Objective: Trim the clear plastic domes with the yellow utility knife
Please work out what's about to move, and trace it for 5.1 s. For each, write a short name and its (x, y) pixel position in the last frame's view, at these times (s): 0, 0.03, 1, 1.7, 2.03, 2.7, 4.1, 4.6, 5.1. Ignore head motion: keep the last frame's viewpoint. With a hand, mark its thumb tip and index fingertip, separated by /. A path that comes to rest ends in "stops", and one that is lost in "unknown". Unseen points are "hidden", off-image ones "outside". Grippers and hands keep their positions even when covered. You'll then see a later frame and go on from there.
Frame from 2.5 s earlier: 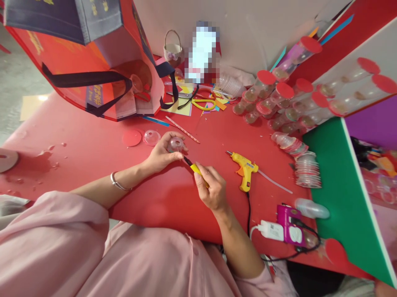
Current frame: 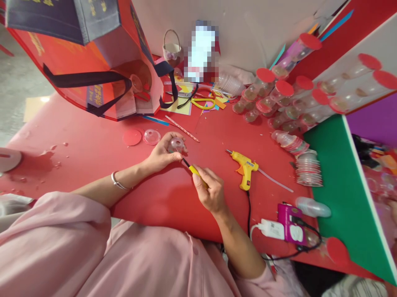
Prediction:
left hand: (182, 156)/(182, 140) (182, 156)/(182, 140) (184, 152)/(182, 138) (184, 152)/(182, 137) (184, 152)/(182, 138) (184, 153)/(183, 138) (184, 156)/(185, 138) (182, 154)/(186, 144) (180, 163)/(184, 150)
right hand: (196, 177)/(190, 164) (196, 177)/(191, 164) (196, 175)/(196, 159) (196, 175)/(197, 161) (196, 175)/(197, 161) (197, 175)/(198, 161) (200, 173)/(202, 157) (200, 174)/(200, 159) (198, 175)/(197, 160)

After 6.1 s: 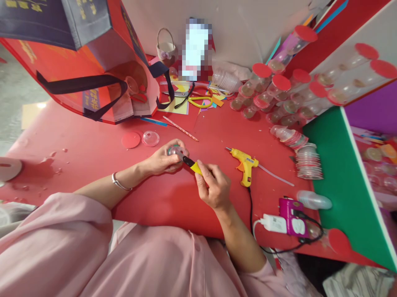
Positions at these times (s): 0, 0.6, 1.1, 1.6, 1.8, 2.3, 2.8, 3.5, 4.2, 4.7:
clear plastic dome: (176, 152) (176, 152) (175, 152) (175, 152) (175, 152) (175, 153) (175, 153) (174, 151) (182, 152) (186, 143)
yellow utility knife: (195, 167) (195, 168) (195, 168) (196, 168) (195, 168) (195, 168) (195, 168) (195, 167) (209, 156) (208, 153)
left hand: (178, 156)/(184, 151) (177, 157)/(183, 151) (177, 156)/(183, 151) (178, 156)/(184, 153) (176, 157)/(184, 152) (178, 157)/(184, 152) (177, 156)/(184, 152) (178, 155)/(184, 152) (188, 161)/(187, 146) (191, 150)/(192, 136)
right hand: (199, 175)/(197, 160) (198, 176)/(197, 162) (199, 176)/(197, 162) (199, 176)/(198, 161) (199, 176)/(197, 162) (199, 176)/(197, 161) (199, 176)/(197, 161) (199, 175)/(197, 161) (215, 165)/(209, 153) (204, 153)/(203, 150)

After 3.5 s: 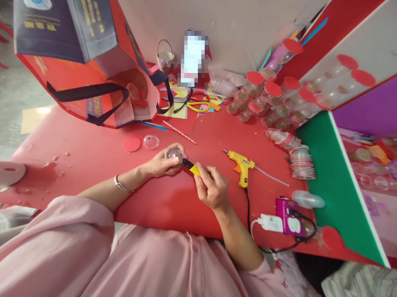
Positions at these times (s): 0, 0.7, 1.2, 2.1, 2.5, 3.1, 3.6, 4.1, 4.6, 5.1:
clear plastic dome: (174, 154) (181, 154) (186, 146) (184, 151) (186, 150) (188, 157) stops
yellow utility knife: (194, 169) (207, 158) (206, 155) (199, 176) (198, 177) (204, 171) (200, 171) stops
left hand: (178, 158)/(184, 155) (187, 164)/(186, 150) (190, 153)/(191, 140) (190, 163)/(190, 150) (185, 160)/(194, 146) (185, 168)/(197, 150) (186, 169)/(197, 158) stops
right hand: (198, 177)/(196, 164) (213, 167)/(207, 155) (202, 155)/(201, 152) (194, 157)/(192, 166) (194, 156)/(190, 163) (188, 162)/(195, 172) (186, 165)/(194, 171) stops

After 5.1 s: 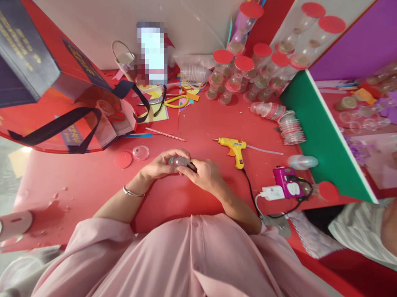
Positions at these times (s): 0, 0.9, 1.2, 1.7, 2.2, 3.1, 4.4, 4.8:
right hand: (178, 168)/(189, 168) (181, 162)/(188, 165) (177, 163)/(188, 163) (178, 163)/(186, 162) (178, 164)/(185, 160) (176, 168)/(183, 163) (176, 168)/(183, 162) (177, 167)/(186, 161)

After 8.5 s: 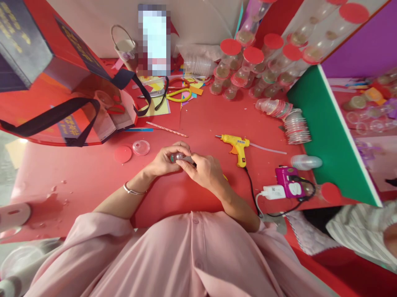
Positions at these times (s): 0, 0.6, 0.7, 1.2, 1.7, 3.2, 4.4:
yellow utility knife: (194, 163) (193, 164) (193, 163) (193, 163) (193, 163) (192, 163) (219, 160)
left hand: (186, 166)/(190, 157) (187, 166)/(190, 156) (187, 166)/(190, 157) (187, 166)/(190, 157) (187, 166)/(190, 156) (187, 166)/(190, 157) (186, 160)/(183, 150)
right hand: (179, 162)/(187, 158) (179, 162)/(187, 158) (179, 162)/(188, 160) (179, 162)/(187, 159) (180, 162)/(187, 157) (179, 162)/(187, 159) (216, 166)/(213, 144)

